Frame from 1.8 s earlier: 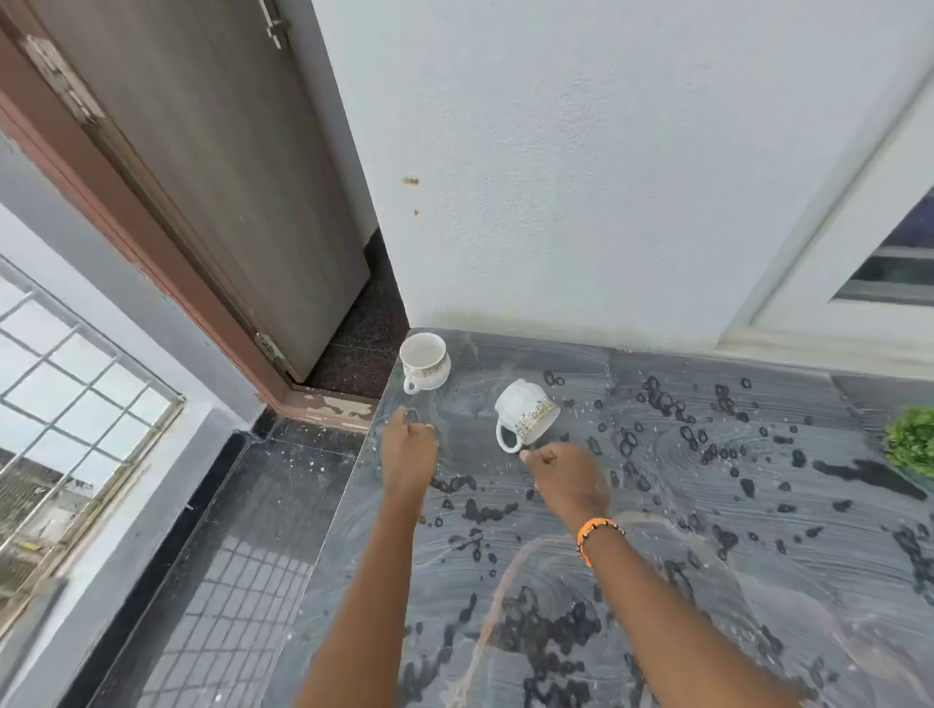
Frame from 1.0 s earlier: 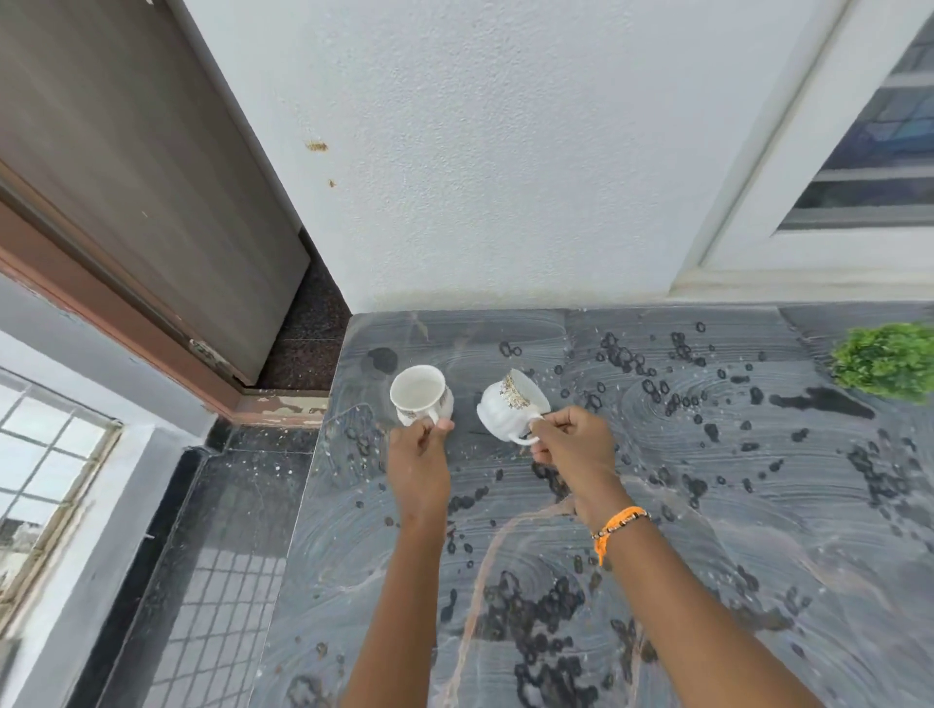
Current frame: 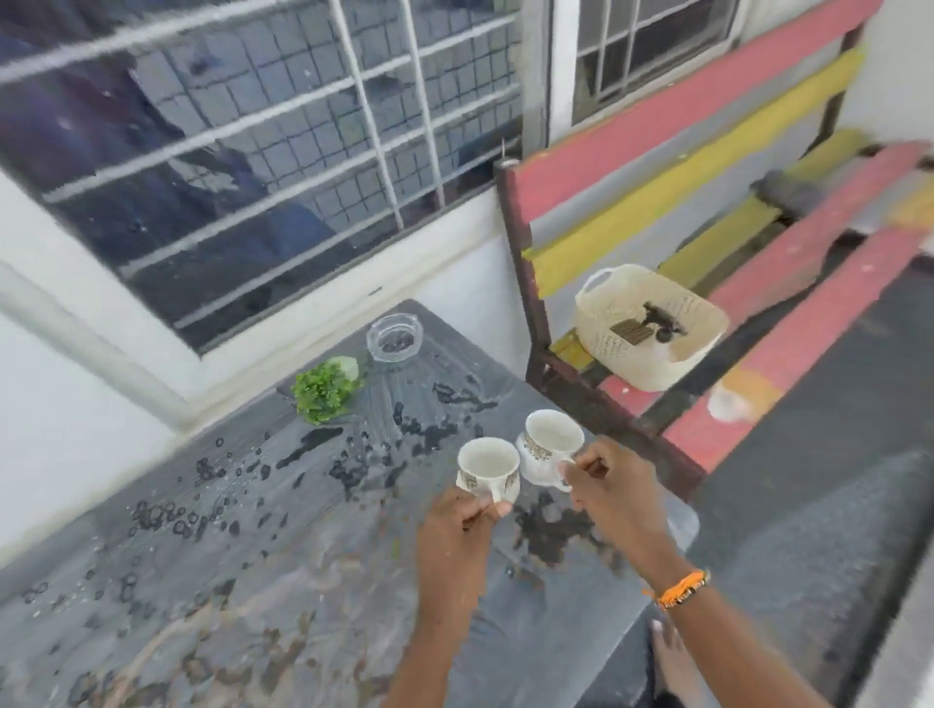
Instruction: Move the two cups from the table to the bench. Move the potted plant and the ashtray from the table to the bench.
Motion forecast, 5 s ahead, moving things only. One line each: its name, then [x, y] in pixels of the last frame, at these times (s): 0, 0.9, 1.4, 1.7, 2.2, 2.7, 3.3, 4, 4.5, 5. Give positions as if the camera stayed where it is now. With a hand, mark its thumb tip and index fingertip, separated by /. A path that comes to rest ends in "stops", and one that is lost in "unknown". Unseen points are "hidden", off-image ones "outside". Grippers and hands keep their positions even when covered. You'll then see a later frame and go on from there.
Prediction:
white cup with gold pattern: [487, 469] [720, 389] [712, 404] [710, 414] stops
white cup with gold pattern: [550, 447] [757, 386] [746, 392] stops
small green potted plant: [327, 390] [327, 390] [327, 390] [327, 390] [327, 390] [327, 390] [327, 390] [336, 364] [321, 390] [323, 376]
clear glass ashtray: [394, 337] [394, 337] [394, 337] [394, 337] [394, 337] [394, 337] [394, 337] [406, 352] [412, 358] [419, 372]
left hand: [508, 503]/[502, 527] [733, 404]/[733, 416] [721, 423]/[723, 419] [728, 431]/[725, 428] [727, 422]/[729, 415] [573, 388]/[577, 376] [362, 415]/[347, 427] [335, 375]/[319, 372] [360, 395]/[293, 393] [356, 384]/[317, 403]
right hand: [564, 468]/[579, 478] [764, 403]/[772, 410] [758, 413]/[764, 414] [758, 419]/[763, 421] [754, 404]/[760, 399] [601, 362]/[602, 364] [419, 364]/[410, 351] [413, 360]/[417, 366] [429, 353]/[441, 340] [432, 371]/[444, 377]

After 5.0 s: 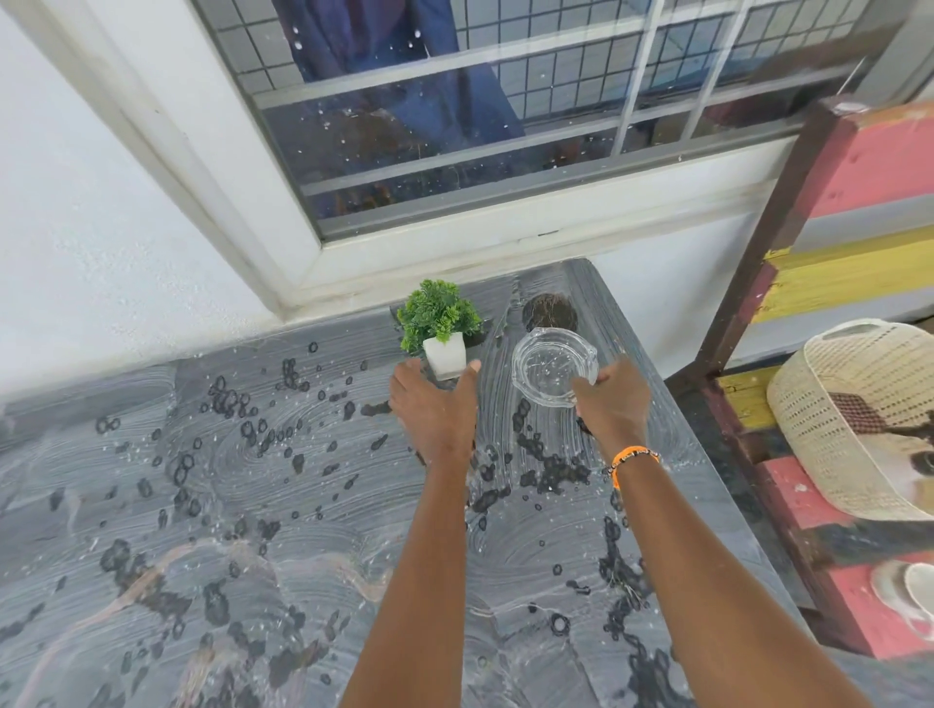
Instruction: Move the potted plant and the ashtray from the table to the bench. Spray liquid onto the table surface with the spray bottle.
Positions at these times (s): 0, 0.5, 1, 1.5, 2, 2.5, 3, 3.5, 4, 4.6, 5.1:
small green potted plant: [439, 327] [458, 331] [621, 362] outside outside outside outside outside outside stops
clear glass ashtray: [555, 366] [558, 369] [736, 382] outside outside outside outside outside outside stops
white spray bottle with black trigger: [905, 461] [905, 461] [905, 461] [905, 461] [905, 461] [905, 461] [905, 461] [905, 461] [905, 461] [901, 473] outside
left hand: [476, 362]/[421, 362] [479, 367]/[442, 367] [672, 414]/[627, 394] outside outside outside outside outside outside outside outside
right hand: [574, 380]/[586, 393] [584, 380]/[595, 383] [775, 397]/[794, 409] outside outside outside outside outside outside [921, 469]/[904, 452] outside

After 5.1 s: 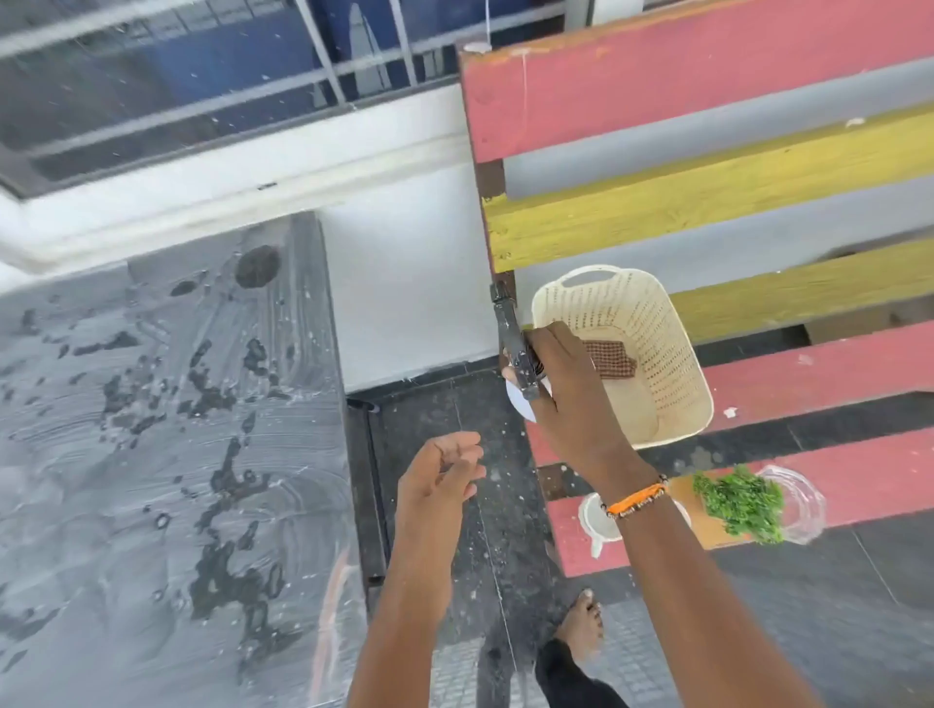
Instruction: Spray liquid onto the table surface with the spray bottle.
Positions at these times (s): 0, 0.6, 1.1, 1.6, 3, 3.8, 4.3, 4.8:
white spray bottle with black trigger: [522, 382] outside outside outside outside outside outside outside
left hand: [472, 454]/[487, 438] outside outside outside outside outside outside outside
right hand: [527, 374]/[517, 358] outside outside outside outside outside outside outside

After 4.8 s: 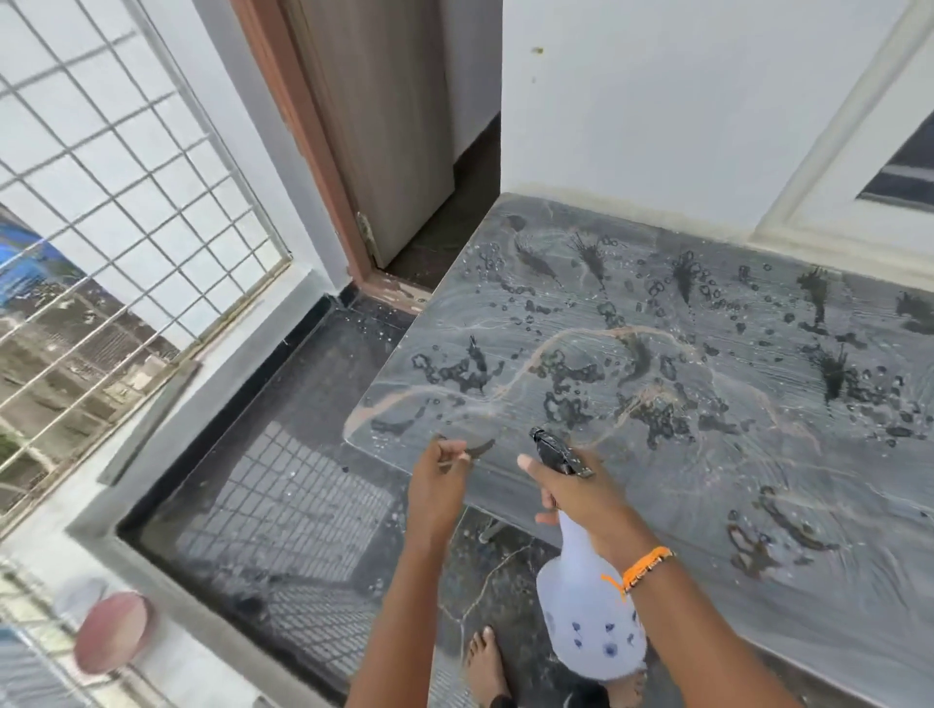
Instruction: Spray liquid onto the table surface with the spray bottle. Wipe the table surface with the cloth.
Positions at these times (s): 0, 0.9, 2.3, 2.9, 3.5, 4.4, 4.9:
white spray bottle with black trigger: [588, 596] outside outside outside outside outside outside
left hand: [463, 453]/[470, 447] [657, 554]/[647, 510] outside outside outside outside outside
right hand: [514, 458]/[531, 475] [752, 620]/[764, 633] outside outside outside outside outside

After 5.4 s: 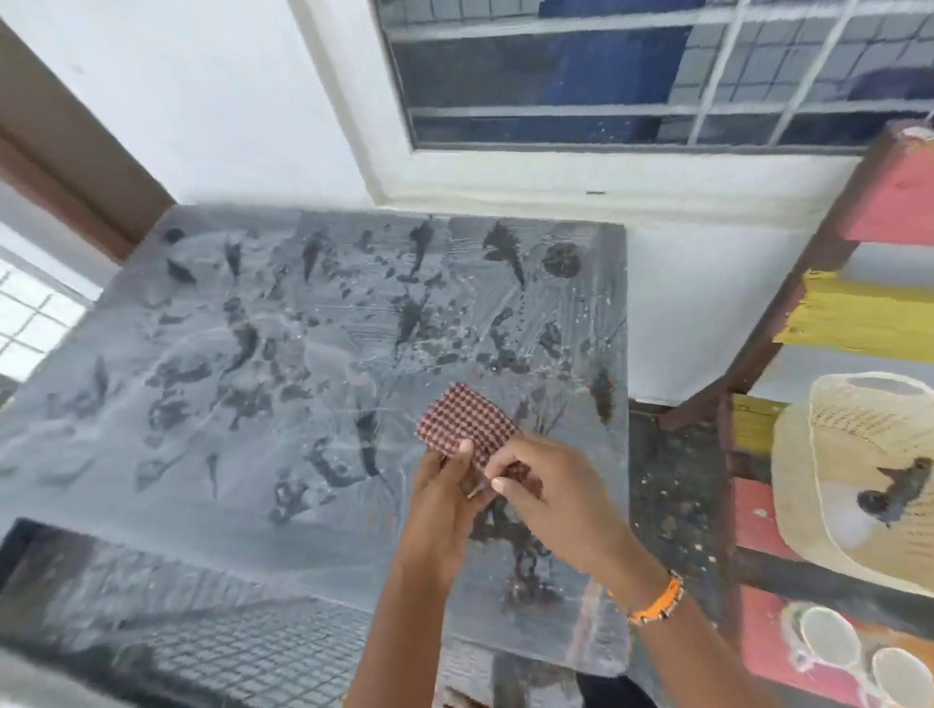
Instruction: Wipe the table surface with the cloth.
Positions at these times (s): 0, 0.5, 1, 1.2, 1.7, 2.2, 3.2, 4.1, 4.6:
red checkered cloth: [470, 428] [158, 555] [111, 476] [112, 418] [109, 357] [139, 347] [129, 333] [150, 279] [220, 254]
left hand: [473, 445]/[480, 439] [141, 571]/[154, 541] [77, 460]/[95, 444] [74, 421]/[104, 398] [91, 364]/[102, 361] [48, 364]/[59, 341] [55, 361]/[50, 320] [109, 332]/[95, 298] [129, 341]/[127, 302]
right hand: [496, 481]/[484, 474] [152, 540]/[166, 507] [95, 454]/[117, 442] [106, 395]/[117, 389] [100, 327]/[110, 319] [121, 345]/[156, 322] [110, 334]/[141, 309] [110, 283]/[135, 265] [199, 249]/[220, 226]

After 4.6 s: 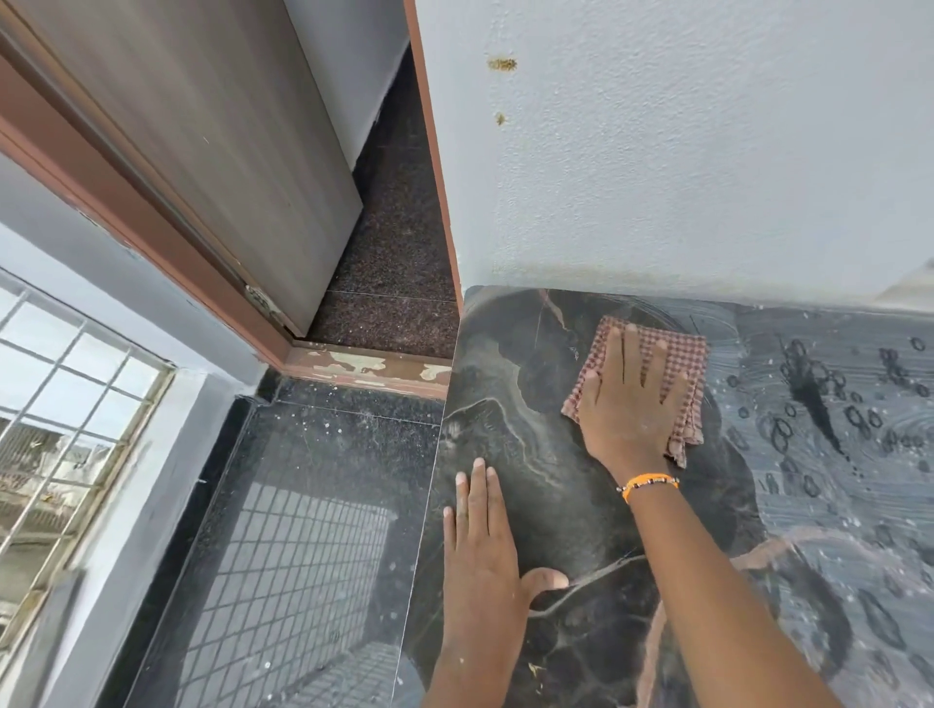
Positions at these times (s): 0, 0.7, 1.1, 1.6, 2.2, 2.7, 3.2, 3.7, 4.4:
red checkered cloth: [639, 387] [564, 329] [798, 365] [663, 422] [919, 585] [648, 563] outside outside outside
left hand: [579, 587]/[484, 475] [625, 560]/[532, 466] [689, 601]/[590, 466] [658, 644]/[574, 504] outside/[582, 574] outside/[573, 618] outside outside/[852, 610] outside/[906, 564]
right hand: [594, 375]/[618, 332] [523, 325]/[529, 281] [753, 344]/[775, 302] [609, 415]/[622, 361] [851, 551]/[884, 499] [592, 581]/[591, 502] outside [892, 668]/[864, 585] outside

